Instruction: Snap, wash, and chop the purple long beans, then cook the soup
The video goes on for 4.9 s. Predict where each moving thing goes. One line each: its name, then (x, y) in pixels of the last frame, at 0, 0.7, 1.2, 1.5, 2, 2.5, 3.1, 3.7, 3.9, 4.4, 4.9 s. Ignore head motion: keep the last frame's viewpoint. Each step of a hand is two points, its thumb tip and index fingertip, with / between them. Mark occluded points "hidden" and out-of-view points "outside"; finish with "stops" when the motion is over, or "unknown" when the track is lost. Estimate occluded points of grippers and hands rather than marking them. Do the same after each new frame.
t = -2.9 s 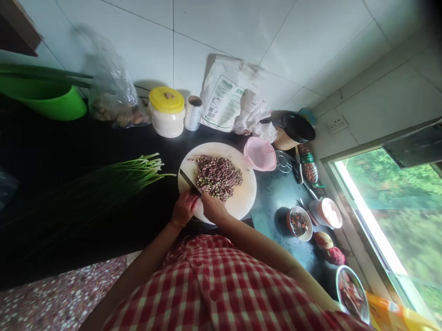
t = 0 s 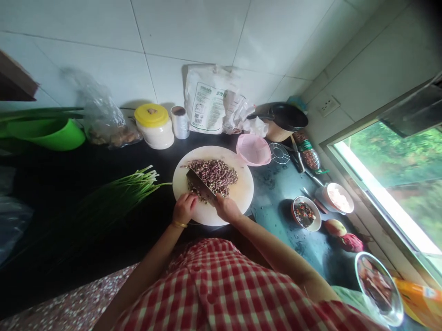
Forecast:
steel cleaver with black handle: (202, 187) (240, 187) (253, 182) (255, 188) (264, 193) (264, 194) (244, 193) (232, 205) (232, 203) (243, 196) (273, 164)
pile of chopped purple long beans: (213, 177) (215, 175) (217, 178) (217, 176) (221, 175) (221, 175) (221, 175) (219, 173) (220, 171) (228, 170) (231, 165)
pink plastic colander: (253, 150) (253, 150) (253, 150) (253, 150) (253, 150) (259, 152) (262, 156) stops
left hand: (195, 199)/(197, 198) (234, 194)/(238, 180) (211, 178)/(209, 167) (224, 178)/(224, 168) (243, 157)/(245, 157) (263, 169)/(261, 169) (201, 184)/(197, 175) (229, 193)/(219, 180) (231, 190)/(223, 179) (242, 180)/(238, 173) (272, 155)/(270, 150)
right hand: (214, 201)/(215, 199) (240, 191)/(236, 194) (264, 195)/(263, 200) (261, 198)/(261, 201) (270, 204)/(267, 208) (270, 204)/(268, 209) (250, 203)/(251, 207) (236, 207)/(238, 211) (234, 207)/(237, 210) (244, 200)/(246, 204) (271, 166)/(272, 168)

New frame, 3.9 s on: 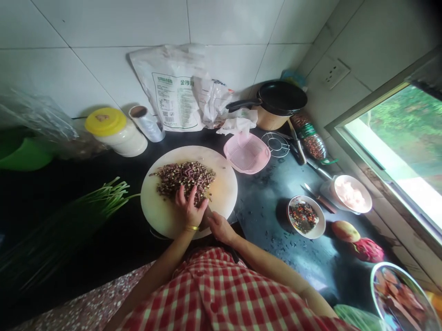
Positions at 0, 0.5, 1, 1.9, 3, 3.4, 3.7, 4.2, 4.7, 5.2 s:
steel cleaver with black handle: (206, 215) (215, 208) (255, 164) (225, 191) (211, 203) (240, 176) (257, 157) (260, 172) (228, 180) (204, 196)
pile of chopped purple long beans: (184, 181) (187, 181) (189, 176) (189, 176) (188, 179) (185, 171) (185, 171) (185, 171) (188, 179) (195, 180)
left hand: (205, 199)/(196, 188) (213, 189)/(208, 180) (257, 152)/(255, 145) (164, 174)/(168, 167) (210, 184)/(208, 175) (246, 158)/(246, 149) (255, 146)/(255, 149) (238, 139)/(242, 136) (176, 165)/(179, 160) (207, 176)/(201, 166)
right hand: (208, 219)/(211, 223) (216, 213)/(219, 217) (252, 167)/(254, 169) (229, 203)/(231, 209) (210, 207)/(213, 211) (239, 179)/(239, 185) (257, 161)/(260, 161) (266, 182)/(267, 183) (233, 191)/(235, 195) (204, 198)/(206, 201)

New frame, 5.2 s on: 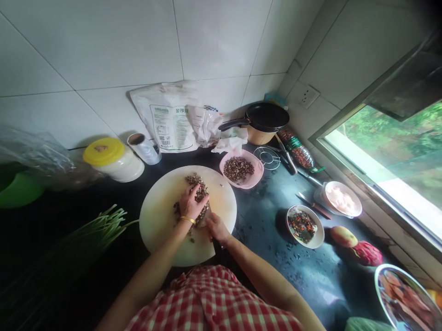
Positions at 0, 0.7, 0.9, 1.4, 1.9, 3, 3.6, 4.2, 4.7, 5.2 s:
steel cleaver with black handle: (205, 216) (229, 194) (250, 174) (255, 163) (232, 193) (220, 203) (230, 212) (212, 204) (201, 214) (202, 205)
pile of chopped purple long beans: (195, 200) (225, 181) (248, 165) (240, 169) stops
left hand: (206, 195)/(199, 185) (233, 171)/(230, 165) (253, 154)/(251, 148) (237, 158)/(239, 157) (190, 172)/(193, 169) (203, 172)/(207, 172) (222, 160)/(222, 160) (197, 230)/(201, 209) (202, 212)/(190, 198) (205, 196)/(198, 186)
right hand: (206, 218)/(207, 221) (229, 196)/(231, 200) (248, 178)/(245, 177) (259, 175)/(257, 174) (241, 205)/(243, 210) (229, 217)/(232, 224) (238, 223)/(241, 233) (221, 215)/(224, 220) (208, 224)/(211, 229) (206, 218)/(211, 223)

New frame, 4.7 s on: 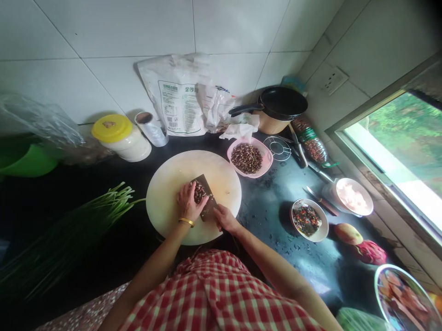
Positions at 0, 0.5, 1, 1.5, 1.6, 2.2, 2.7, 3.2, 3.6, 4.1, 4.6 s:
steel cleaver with black handle: (206, 198) (207, 188) (264, 149) (244, 167) (235, 178) (243, 200) (227, 198) (204, 201) (259, 169) (244, 193) (228, 178)
left hand: (206, 196)/(195, 182) (210, 180)/(204, 170) (256, 139)/(256, 135) (171, 159)/(175, 157) (159, 169)/(162, 165) (199, 195)/(204, 185) (190, 203)/(191, 193) (195, 198)/(193, 189) (246, 158)/(250, 154) (184, 182)/(186, 181) (181, 199)/(182, 196)
right hand: (212, 208)/(215, 213) (211, 201)/(215, 207) (267, 164)/(264, 165) (251, 180)/(252, 186) (244, 189)/(246, 195) (249, 213)/(250, 218) (234, 211)/(236, 216) (211, 212)/(212, 217) (261, 186)/(262, 194) (252, 207)/(251, 213) (234, 189)/(237, 193)

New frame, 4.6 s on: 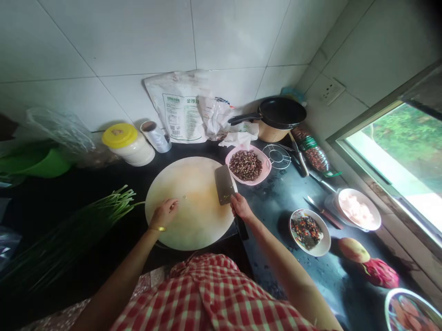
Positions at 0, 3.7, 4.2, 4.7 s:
steel cleaver with black handle: (224, 185) (155, 253) outside hidden
left hand: (177, 204)/(179, 200) (89, 295)/(96, 271) unknown
right hand: (230, 195)/(232, 199) (171, 262)/(178, 267) outside unknown

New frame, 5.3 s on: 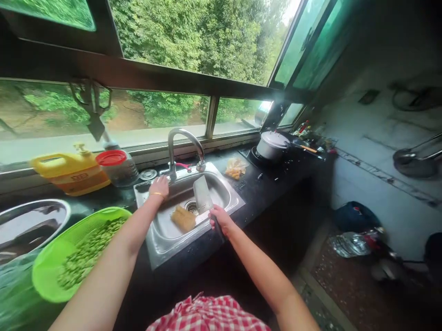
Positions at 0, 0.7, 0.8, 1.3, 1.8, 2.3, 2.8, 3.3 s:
steel cleaver with black handle: (204, 196) (203, 186) (197, 180) (190, 185) (200, 190) (197, 182) (201, 188) (198, 195)
right hand: (207, 209)/(210, 211) (201, 185)/(203, 189) (201, 185)/(203, 188) (199, 189)/(201, 192) (205, 190)/(208, 192) (207, 188)/(205, 189) (218, 188)/(216, 191) (215, 190)/(213, 192)

